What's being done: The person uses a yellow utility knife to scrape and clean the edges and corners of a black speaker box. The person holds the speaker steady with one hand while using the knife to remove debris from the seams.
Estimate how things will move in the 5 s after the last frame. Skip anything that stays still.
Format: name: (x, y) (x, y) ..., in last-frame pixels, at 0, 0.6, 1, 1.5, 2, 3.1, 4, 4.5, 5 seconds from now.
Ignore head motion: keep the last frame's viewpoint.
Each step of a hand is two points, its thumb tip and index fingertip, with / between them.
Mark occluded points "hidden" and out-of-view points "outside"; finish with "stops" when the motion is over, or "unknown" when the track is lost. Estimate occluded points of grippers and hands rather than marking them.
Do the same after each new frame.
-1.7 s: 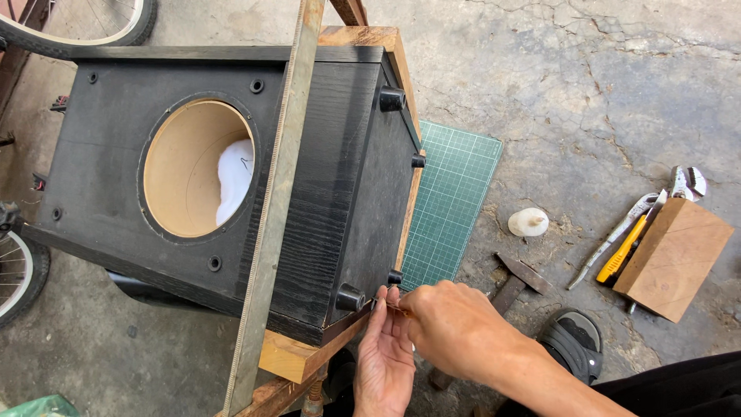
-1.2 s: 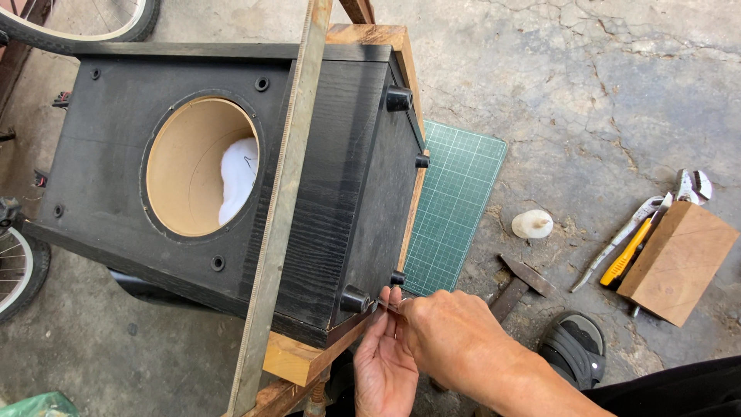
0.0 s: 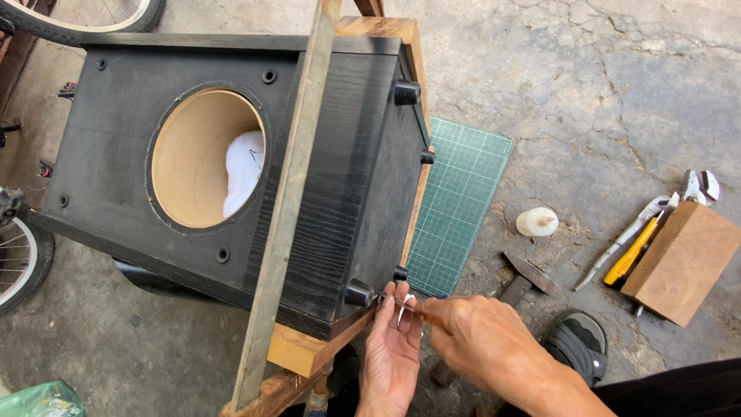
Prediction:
orange-handled knife: (418, 313) (423, 311) (421, 306) (415, 315) (419, 308) (448, 330) (469, 278) stops
yellow utility knife: (631, 250) (631, 250) (631, 250) (631, 250) (631, 250) (631, 250) (643, 246) (616, 255) (498, 339)
loose wooden block: (683, 263) (683, 263) (683, 263) (683, 263) (683, 263) (683, 263) (711, 273) stops
left hand: (390, 301)/(391, 286) (398, 302)/(392, 286) (394, 302)/(389, 288) (391, 304)/(388, 290) (394, 299)/(392, 284) (448, 323)/(455, 312) (461, 311)/(434, 290) (466, 315)/(455, 293) (468, 333)/(479, 319)
right hand: (437, 325)/(411, 310) (444, 324)/(413, 305) (435, 320)/(413, 301) (430, 333)/(411, 310) (433, 325)/(414, 302) (479, 363)/(485, 375) (615, 267)/(636, 270) (589, 250)/(604, 258) (521, 371)/(509, 336)

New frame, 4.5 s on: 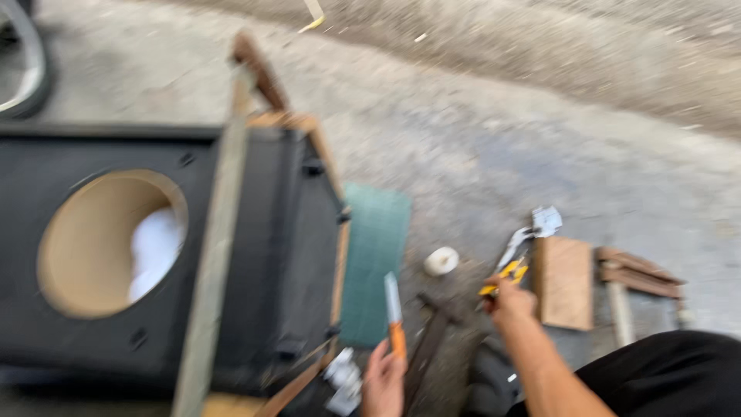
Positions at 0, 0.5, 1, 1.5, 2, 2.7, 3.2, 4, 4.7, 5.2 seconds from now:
yellow utility knife: (502, 279) (424, 368) (378, 370) (364, 367) (363, 363) (361, 357) (358, 355) (354, 355) (355, 353) (365, 367)
left hand: (398, 359)/(386, 340) (394, 363)/(405, 352) (360, 362)/(374, 361) (329, 368)/(334, 390) (330, 364)/(332, 389) (330, 361)/(336, 379) (330, 359)/(334, 380) (330, 356)/(331, 378) (329, 355)/(335, 374) (334, 374)/(345, 385)
right hand: (485, 279)/(496, 283) (449, 395)/(434, 365) (387, 387)/(369, 360) (356, 374)/(353, 379) (354, 370)/(355, 376) (351, 364)/(362, 379) (350, 361)/(339, 369) (348, 359)/(334, 355) (348, 359)/(335, 352) (363, 371)/(353, 365)

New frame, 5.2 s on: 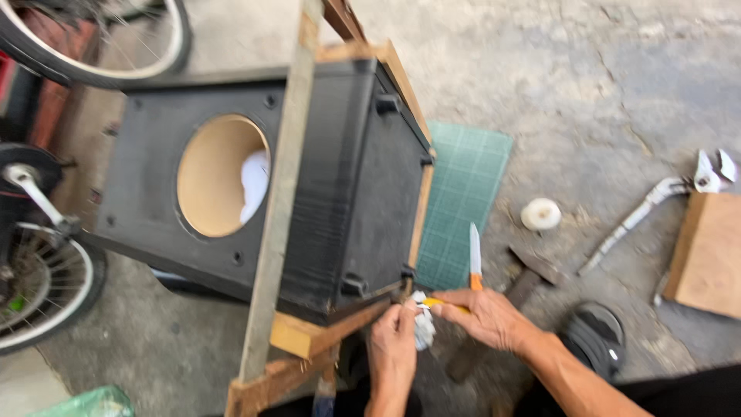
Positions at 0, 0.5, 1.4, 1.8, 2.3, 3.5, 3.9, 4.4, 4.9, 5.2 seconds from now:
yellow utility knife: (441, 305) (475, 290) (449, 313) (444, 307) (445, 308) (439, 309) (445, 310) (449, 308) (445, 306) (442, 302)
left hand: (410, 305)/(421, 316) (444, 305)/(442, 295) (421, 294)/(435, 285) (416, 289)/(427, 283) (417, 291)/(427, 283) (413, 290)/(422, 283) (416, 289)/(422, 283) stops
right hand: (438, 308)/(431, 300) (477, 316)/(491, 284) (451, 310)/(435, 293) (441, 298)/(426, 288) (443, 301)/(427, 289) (430, 299)/(430, 307) (434, 299)/(433, 307) (441, 298)/(440, 303) (437, 296)/(436, 301) (427, 296)/(424, 309)

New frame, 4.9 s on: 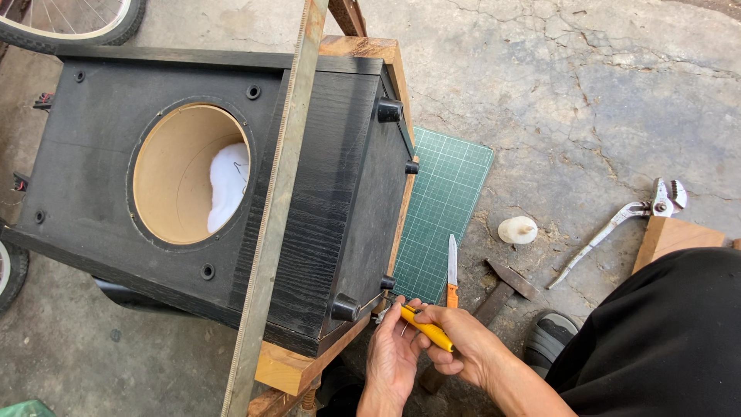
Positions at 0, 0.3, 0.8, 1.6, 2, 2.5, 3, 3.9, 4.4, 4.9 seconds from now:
yellow utility knife: (426, 328) (424, 325) (415, 307) (419, 314) (420, 309) (418, 307) (418, 306) (412, 306) (411, 308) (408, 312)
right hand: (418, 317)/(416, 322) (410, 319)/(406, 331) (417, 317)/(403, 302) (420, 315)/(407, 317) (422, 316)/(412, 303) (419, 314)/(410, 300) (416, 317)/(410, 300) (415, 313)/(401, 310) (411, 317)/(400, 307) (412, 323)/(406, 327)

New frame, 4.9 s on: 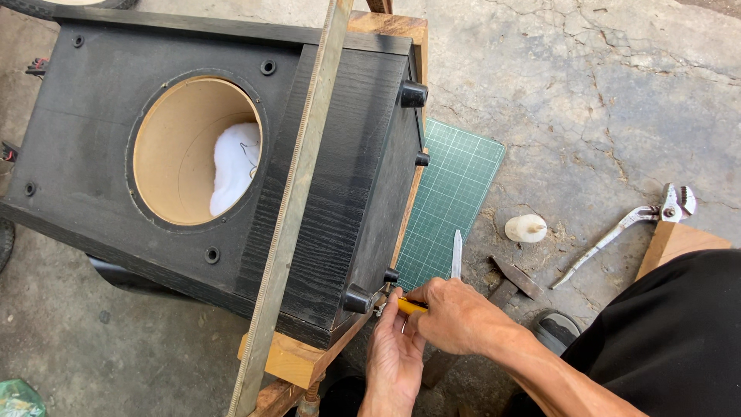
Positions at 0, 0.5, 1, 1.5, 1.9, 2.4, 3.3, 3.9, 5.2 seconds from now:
left hand: (393, 296)/(401, 290) (407, 298)/(418, 297) (400, 295)/(409, 293) (399, 295)/(409, 295) (397, 296)/(403, 293) (391, 301)/(396, 293) (401, 295)/(409, 294) (400, 295)/(410, 295) (391, 304)/(398, 295)
right hand: (421, 320)/(414, 324) (436, 315)/(423, 330) (435, 319)/(408, 308) (429, 318)/(407, 312) (423, 315)/(406, 327) (422, 325)/(408, 339) (430, 320)/(406, 310) (427, 318)/(407, 311) (422, 323)/(401, 333)

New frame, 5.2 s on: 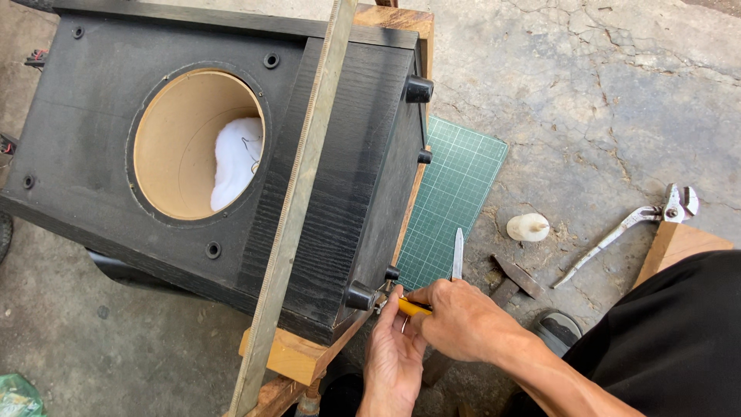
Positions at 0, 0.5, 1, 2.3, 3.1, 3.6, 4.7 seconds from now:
yellow utility knife: (417, 310) (415, 311) (417, 315) (420, 312) (407, 318) (433, 308) (423, 300)
left hand: (394, 297)/(400, 289) (391, 296)/(399, 287) (391, 295)/(399, 290) (389, 302)/(398, 282) (381, 308)/(386, 286) (410, 294)/(417, 289) (403, 287)/(406, 282)
right hand: (426, 315)/(405, 325) (419, 321)/(417, 335) (422, 325)/(412, 332) (426, 320)/(406, 298) (415, 330)/(391, 302) (427, 316)/(423, 295) (431, 306)/(409, 293)

